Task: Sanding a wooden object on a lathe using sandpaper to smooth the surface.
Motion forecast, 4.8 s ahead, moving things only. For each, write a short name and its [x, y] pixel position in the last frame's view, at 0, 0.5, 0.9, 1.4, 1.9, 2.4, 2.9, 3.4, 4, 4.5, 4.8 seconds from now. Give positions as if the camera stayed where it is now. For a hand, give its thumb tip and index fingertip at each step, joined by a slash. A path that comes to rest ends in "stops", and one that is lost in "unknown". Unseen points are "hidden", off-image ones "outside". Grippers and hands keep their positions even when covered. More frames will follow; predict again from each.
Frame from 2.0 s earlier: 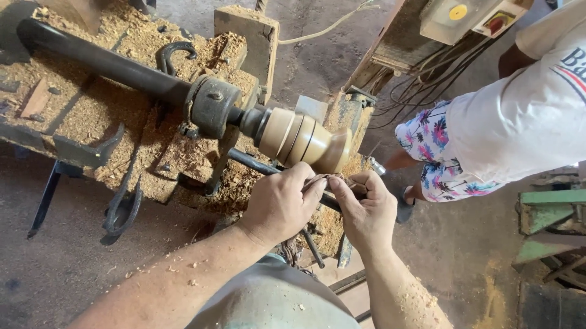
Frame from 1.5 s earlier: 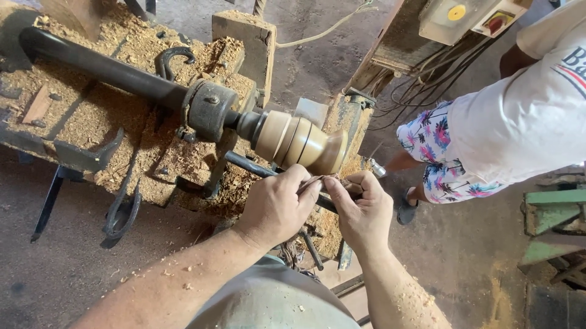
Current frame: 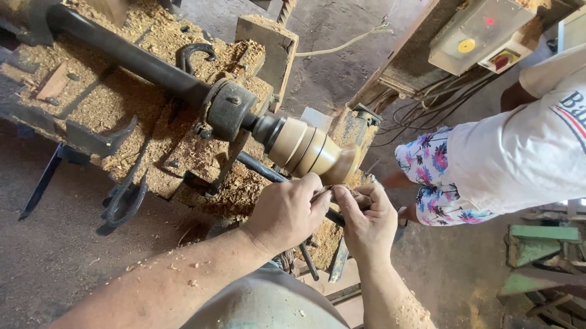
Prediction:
folded brown sandpaper strip: [328, 189] [334, 192] [338, 193] [339, 192] [350, 197] [348, 200] [344, 201] [340, 207] [344, 208] [343, 203] [336, 206]
left hand: [330, 193]/[319, 197] [334, 196]/[325, 201] [338, 198]/[326, 202] [341, 201]/[331, 201] [348, 219]/[345, 210] [343, 222]/[340, 217] [343, 233]/[337, 221] [335, 234]/[333, 227] [336, 238]/[336, 231] [332, 233]/[330, 224] [325, 223]/[332, 199]
right hand: [341, 188]/[351, 198] [346, 190]/[353, 201] [346, 189]/[354, 199] [350, 187]/[357, 190] [353, 187]/[353, 191] [348, 191]/[354, 197] [343, 185]/[346, 193] [339, 193]/[345, 200] [343, 197]/[351, 203] stops

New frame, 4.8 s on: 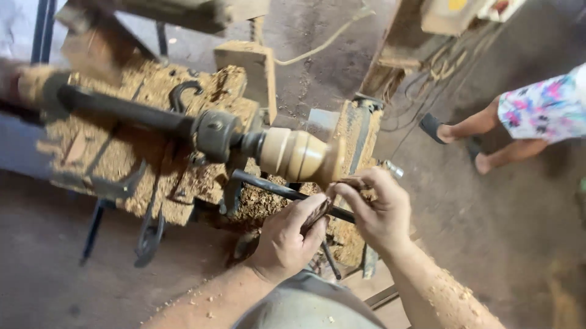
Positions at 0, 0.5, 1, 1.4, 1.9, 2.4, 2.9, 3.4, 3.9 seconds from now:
folded brown sandpaper strip: [327, 200] [315, 175] [316, 161] [328, 155] [325, 158] [318, 159] [316, 160] [307, 159] [309, 160]
left hand: [322, 219]/[321, 194] [306, 195]/[312, 167] [309, 194]/[311, 171] [307, 186]/[314, 166] [307, 188]/[306, 189] [302, 186]/[313, 158] [300, 183]/[309, 163] [300, 189]/[304, 164] [299, 185]/[309, 161]
right hand: [335, 188]/[341, 185] [313, 148]/[322, 142] [317, 213]/[309, 198] [317, 217]/[317, 189] [335, 187]/[332, 169] [314, 185]/[316, 162] [317, 181]/[318, 164] [309, 176]/[307, 165] [309, 179]/[308, 162]

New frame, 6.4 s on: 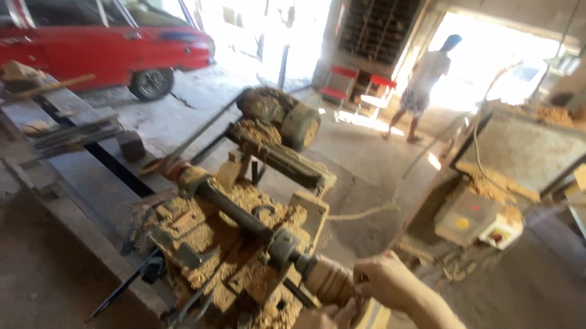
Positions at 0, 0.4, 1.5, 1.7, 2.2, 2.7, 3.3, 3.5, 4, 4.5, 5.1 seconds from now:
folded brown sandpaper strip: [355, 306] [358, 291] [356, 288] [358, 289] [352, 284] [356, 287] [346, 279] [348, 278] [356, 284] [363, 285] [351, 287]
left hand: [354, 324]/[361, 305] [350, 315]/[354, 293] [345, 313]/[359, 290] [346, 317]/[359, 295] [343, 310]/[354, 289] [346, 312]/[359, 291] [336, 305]/[351, 284] [338, 304]/[353, 283] [344, 309]/[361, 291] [349, 309]/[360, 299] [342, 314]/[353, 296]
right hand: [364, 291]/[363, 286] [362, 281]/[367, 279] [361, 280]/[360, 275] [361, 280]/[361, 276] [357, 276]/[357, 274] [360, 278]/[360, 276] [349, 272]/[351, 269] [349, 270]/[351, 268] [356, 277]/[358, 274] [363, 279]/[360, 272] [355, 296]/[353, 286]

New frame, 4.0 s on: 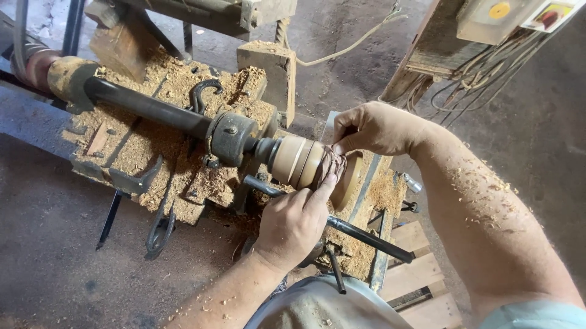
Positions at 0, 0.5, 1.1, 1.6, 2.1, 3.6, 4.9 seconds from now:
folded brown sandpaper strip: [332, 165] [341, 166] [322, 177] [342, 161] [354, 156] [354, 169] [335, 182]
left hand: [320, 199]/[338, 176] [324, 201]/[339, 185] [316, 209]/[329, 184] [327, 207]/[342, 180] [333, 202]/[348, 183] [338, 201]/[351, 180] [332, 209]/[335, 189]
right hand: [333, 155]/[335, 149] [339, 158]/[337, 147] [327, 190]/[324, 176] [447, 235]/[449, 222] [402, 280]/[402, 249] [361, 162]/[354, 154] [340, 172]/[339, 177]

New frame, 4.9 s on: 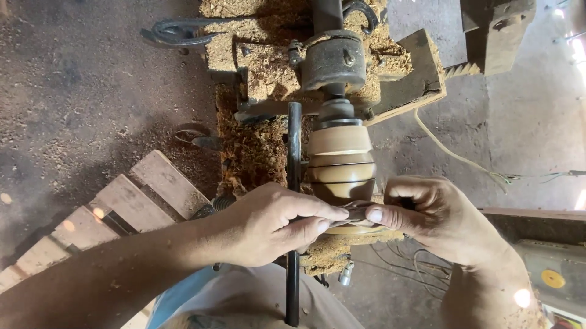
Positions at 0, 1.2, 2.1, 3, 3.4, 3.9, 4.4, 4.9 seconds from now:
folded brown sandpaper strip: [354, 214] [357, 178] [356, 203] [356, 202] [359, 197] [355, 214] [358, 218] [361, 221]
left hand: [323, 226]/[346, 217] [321, 193]/[348, 180] [323, 206]/[346, 203] [324, 207]/[346, 203] [323, 202]/[350, 195] [321, 224]/[342, 216] [322, 233]/[344, 221] [324, 231]/[347, 222]
right hand: [370, 213]/[358, 214] [373, 183]/[377, 184] [372, 205]/[372, 209] [373, 205]/[376, 211] [375, 200]/[372, 202] [372, 216]/[373, 228] [382, 226]/[377, 233] [374, 231]/[398, 231]

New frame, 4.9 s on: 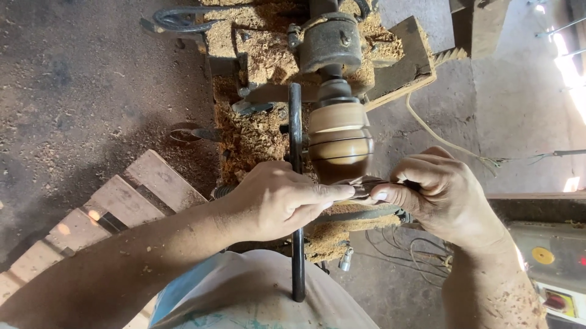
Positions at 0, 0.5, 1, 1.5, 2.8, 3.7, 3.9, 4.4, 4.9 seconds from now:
folded brown sandpaper strip: [363, 188] [357, 179] [356, 167] [357, 177] [353, 151] [354, 168] [354, 168] [352, 153] [353, 151]
left hand: [328, 200]/[350, 187] [321, 188]/[346, 179] [321, 174]/[349, 163] [321, 184]/[344, 174] [318, 162]/[343, 145] [320, 173]/[344, 165] [317, 175]/[343, 166] [318, 162]/[343, 147] [317, 158]/[344, 149]
right hand: [375, 197]/[397, 197] [371, 183]/[366, 190] [369, 169]/[368, 172] [368, 176]/[365, 183] [367, 154]/[375, 153] [368, 170]/[366, 170] [366, 167]/[367, 172] [367, 153]/[374, 157] [362, 149]/[375, 155]

